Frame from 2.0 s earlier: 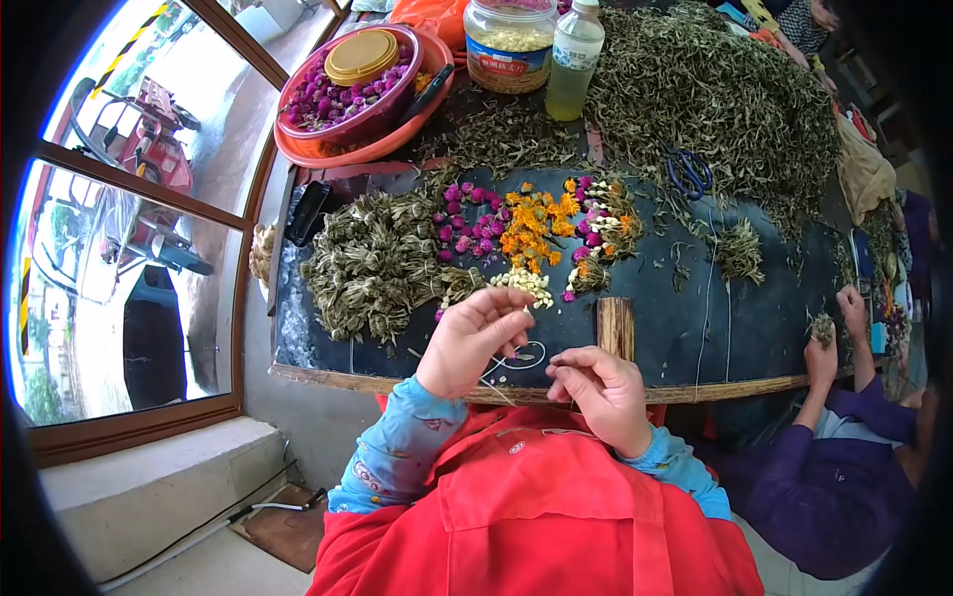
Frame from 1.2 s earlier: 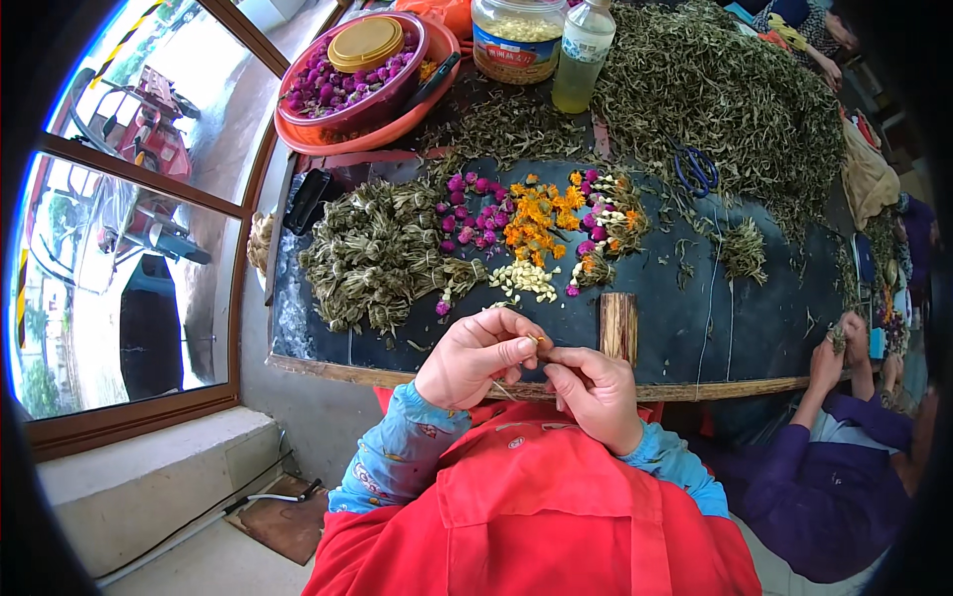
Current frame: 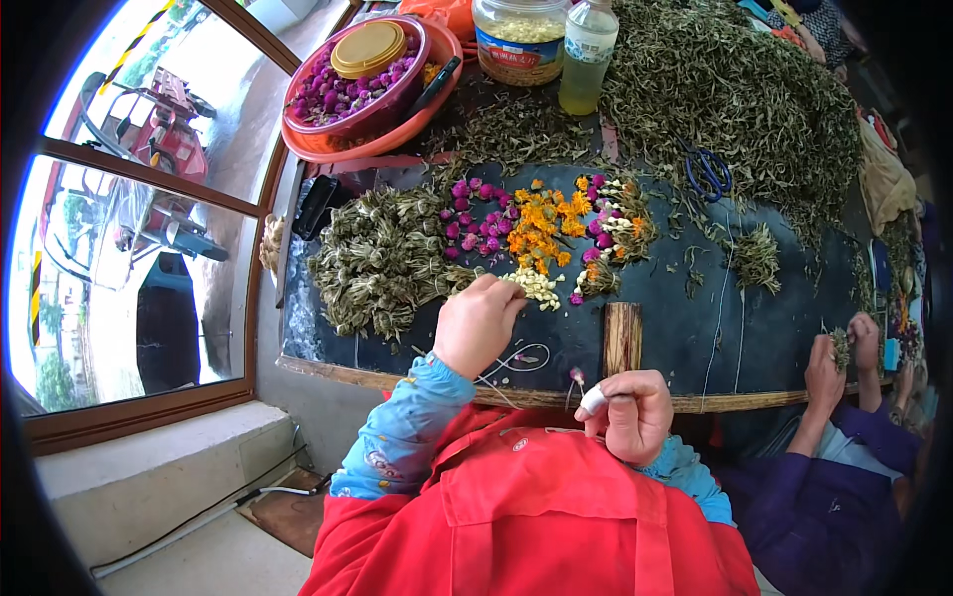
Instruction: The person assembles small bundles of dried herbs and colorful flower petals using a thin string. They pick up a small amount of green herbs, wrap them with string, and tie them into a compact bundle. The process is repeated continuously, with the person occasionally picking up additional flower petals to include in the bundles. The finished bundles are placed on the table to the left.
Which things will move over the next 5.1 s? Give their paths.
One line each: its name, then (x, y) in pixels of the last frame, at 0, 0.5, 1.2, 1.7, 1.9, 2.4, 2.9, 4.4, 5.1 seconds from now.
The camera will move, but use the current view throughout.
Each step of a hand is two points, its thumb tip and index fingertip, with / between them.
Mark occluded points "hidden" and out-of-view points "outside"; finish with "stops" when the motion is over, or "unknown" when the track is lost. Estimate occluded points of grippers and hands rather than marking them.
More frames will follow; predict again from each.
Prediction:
dried herb bundle with flowers: (599, 279) (599, 279) (599, 279) (599, 279) (599, 279) (599, 279) hidden (539, 350) (556, 370)
needle with white string: (524, 362) (526, 361) (533, 366) (537, 365) (546, 363) (585, 385) (626, 352) (553, 375) (473, 359)
purple globe flower: (576, 375) hidden hidden hidden hidden hidden (599, 363) hidden hidden
small white flower bud: hidden (536, 317) (530, 334) (531, 338) (541, 351) hidden hidden hidden hidden
left hand: (522, 303)/(517, 298) (528, 319)/(532, 310) (518, 333)/(523, 324) (520, 337)/(525, 329) (532, 351)/(537, 343) (566, 379)/(576, 362) (595, 291)/(610, 271) (524, 374)/(555, 344) (541, 392)/(569, 367)
right hand: (613, 396)/(608, 386) (569, 366)/(562, 356) (556, 374)/(551, 358) (555, 373)/(550, 358) (556, 372)/(551, 356) (643, 385)/(650, 381) (694, 337)/(687, 328) (557, 380)/(554, 371) (560, 380)/(560, 373)

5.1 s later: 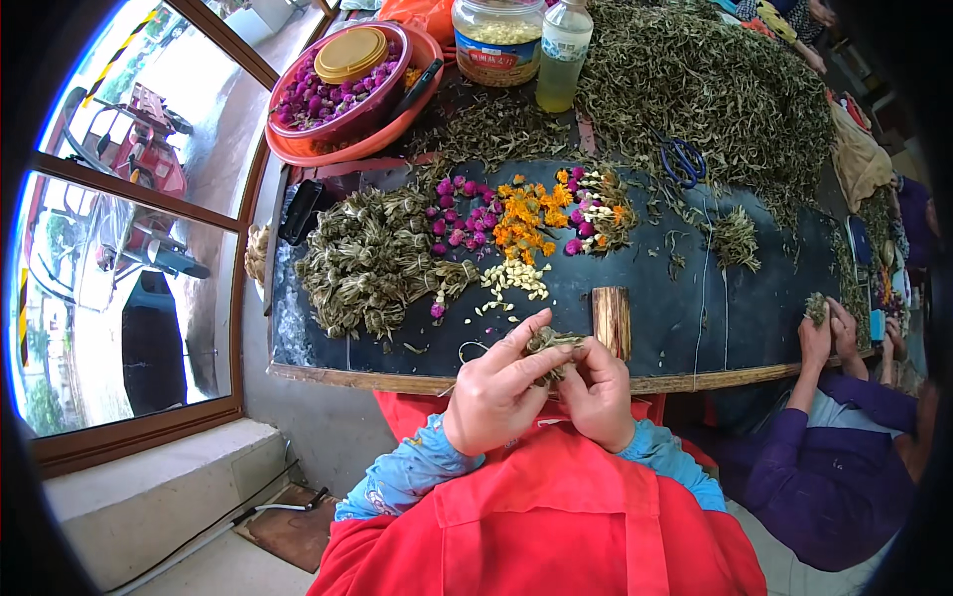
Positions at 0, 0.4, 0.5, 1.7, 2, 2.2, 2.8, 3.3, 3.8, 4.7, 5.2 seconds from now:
dried herb bundle with flowers: (551, 355) (545, 351) (551, 355) (457, 325) (438, 312) (439, 327) (400, 365) (561, 393) (538, 366) (448, 328) (377, 206)
needle with white string: (468, 350) (466, 349) (468, 351) (471, 408) (481, 399) (486, 394) (501, 354) (562, 361) (558, 383) (539, 342) (564, 285)
purple globe flower: hidden hidden hidden (492, 383) (460, 374) (444, 375) hidden hidden hidden hidden hidden
left hand: (538, 378)/(564, 350) (533, 367)/(551, 342) (533, 374)/(558, 354) (446, 344)/(481, 263) (416, 307)/(465, 250) (414, 311)/(472, 299) (394, 360)/(418, 347) (568, 390)/(581, 389) (540, 360)/(559, 364) (446, 331)/(460, 328) (368, 229)/(391, 206)
right hand: (555, 365)/(555, 358) (553, 365)/(546, 353) (556, 366)/(549, 353) (485, 289)/(492, 275) (472, 200)/(482, 197) (494, 180)/(487, 180) (762, 292)/(756, 283) (620, 322)/(614, 296) (624, 320)/(605, 305) (665, 408)/(665, 408) (687, 440)/(690, 441)

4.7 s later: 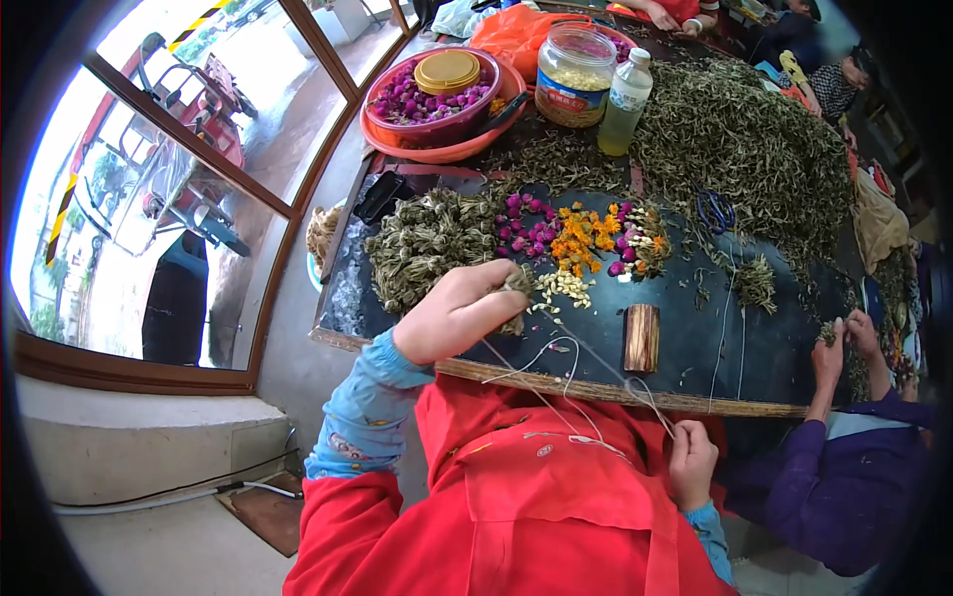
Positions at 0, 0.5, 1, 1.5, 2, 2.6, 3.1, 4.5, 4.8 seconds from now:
dried herb bundle with flowers: (515, 298) (484, 182) (532, 211) (455, 172) (530, 249) (518, 287) (576, 349) (604, 366) (611, 345)
needle with white string: (573, 355) (596, 321) (597, 322) (550, 334) (556, 368) (558, 364) (585, 406) (626, 373) (637, 378)
left hand: (516, 297)/(523, 303) (473, 197)/(496, 184) (548, 163)/(568, 179) (457, 141)/(497, 166) (535, 226)/(570, 240) (524, 265)/(542, 288) (578, 354)/(581, 361) (608, 354)/(623, 357) (626, 353)/(628, 335)
right hand: (681, 428)/(681, 429) (694, 481)/(696, 483) (685, 442)/(687, 432) (635, 397)/(626, 404) (641, 431)/(632, 443) (710, 433)/(721, 415) (623, 359)/(608, 334) (638, 348)/(626, 338) (658, 351)/(663, 349)

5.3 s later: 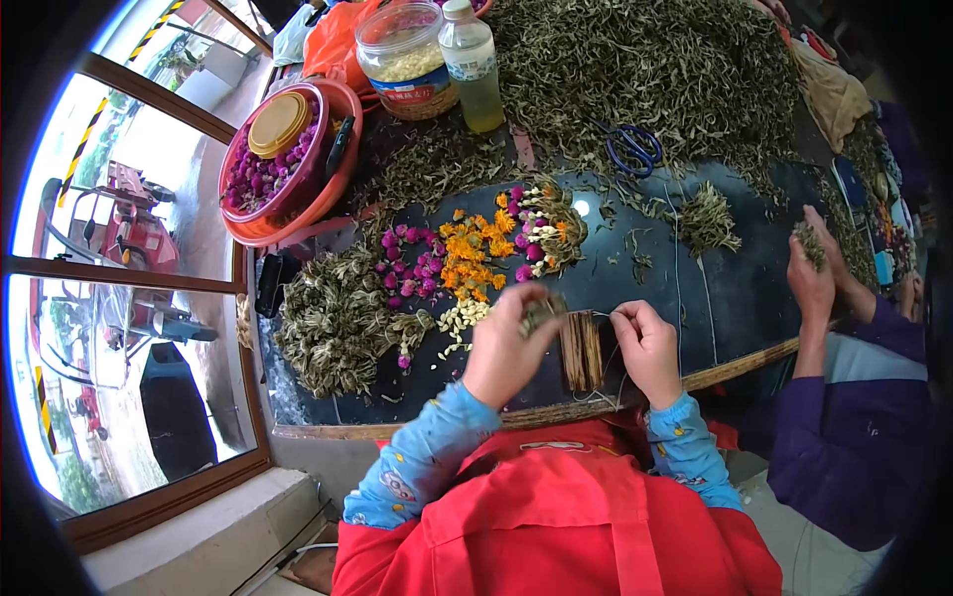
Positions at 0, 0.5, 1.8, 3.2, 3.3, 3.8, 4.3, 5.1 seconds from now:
dried herb bundle with flowers: (542, 313) hidden (558, 254) stops
needle with white string: (593, 314) (606, 322) (509, 373) (503, 388) (502, 398) (496, 397) (497, 395) (471, 409)
left hand: (559, 324)/(540, 293) (554, 289)/(557, 267) (496, 386)/(495, 372) (493, 400)/(497, 377) (490, 407)/(492, 395) (432, 429)/(424, 420) (393, 283)/(396, 272) (461, 370)/(468, 345)
right hand: (617, 315)/(620, 316) (620, 323)/(622, 320) (524, 371)/(527, 369) (509, 392)/(512, 388) (512, 393)/(515, 389) (560, 374)/(553, 322) (562, 373)/(540, 363) (510, 395)/(491, 393)

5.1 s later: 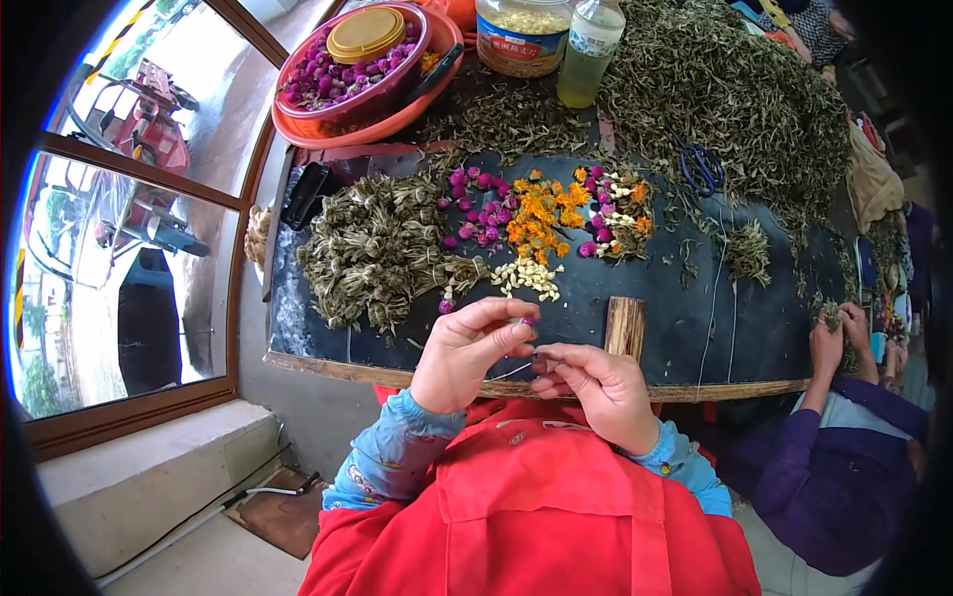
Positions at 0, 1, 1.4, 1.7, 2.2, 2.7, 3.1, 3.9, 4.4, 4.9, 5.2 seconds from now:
needle with white string: (518, 370) (543, 370) (547, 365) (569, 366) (554, 360) (544, 360) (531, 363) (543, 359) (559, 358) (560, 362) (541, 361)
purple globe flower: (527, 322) (543, 347) (538, 347) (554, 363) (596, 370) (570, 365) (562, 368) (546, 373) (546, 373) (591, 377) (566, 371)
small white flower bud: hidden hidden hidden hidden hidden hidden (523, 324) (531, 340) (546, 349) (581, 380) (574, 380)
left hand: (518, 327)/(529, 303) (535, 357)/(531, 345) (529, 355)/(526, 349) (546, 372)/(540, 358) (515, 297)/(513, 290) (510, 289)/(509, 282) (513, 322)/(522, 315) (525, 340)/(531, 330) (540, 349)/(546, 345) (534, 353)/(534, 342) (496, 306)/(489, 298)
right hand: (562, 363)/(543, 357) (560, 376)/(550, 359) (557, 370)/(549, 365) (555, 368)/(561, 351) (620, 384)/(616, 379) (593, 361)/(591, 357) (557, 364)/(548, 351) (556, 369)/(547, 354) (558, 371)/(559, 347) (621, 390)/(630, 378) (600, 370)/(597, 360)

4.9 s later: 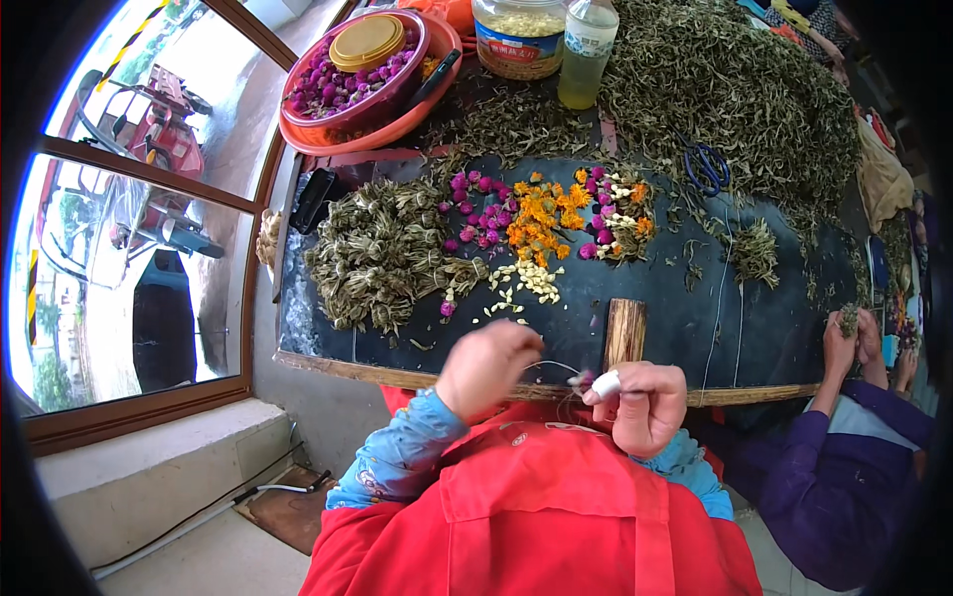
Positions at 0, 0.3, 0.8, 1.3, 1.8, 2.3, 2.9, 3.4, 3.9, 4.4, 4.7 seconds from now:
dried herb bundle with flowers: (463, 276) (463, 276) (463, 276) (463, 276) (463, 276) (463, 276) (463, 276) (463, 276) (463, 276) (504, 293) (510, 327)
needle with white string: (554, 364) (537, 362) (529, 365) (544, 363) (565, 372) (540, 361) (532, 362) (551, 363) (561, 371) (537, 363) (519, 370)
purple globe flower: (585, 378) (562, 373) hidden hidden hidden hidden hidden hidden hidden hidden hidden
small white flower bud: hidden hidden hidden hidden hidden hidden (524, 339) (542, 357) hidden hidden hidden
left hand: (535, 354)/(535, 344) (498, 307)/(492, 299) (511, 335)/(521, 326) (522, 350)/(528, 343) (552, 386)/(555, 377) (527, 323)/(527, 317) (514, 338)/(519, 333) (535, 356)/(539, 353) (549, 374)/(555, 356) (501, 282)/(503, 261) (498, 295)/(514, 289)
right hand: (616, 393)/(625, 380) (597, 372)/(594, 362) (552, 374)/(545, 357) (548, 373)/(546, 357) (586, 383)/(595, 373) (577, 359)/(577, 349) (554, 368)/(548, 355) (547, 374)/(554, 355) (598, 385)/(610, 376) (589, 363)/(578, 356) (565, 360)/(554, 352)

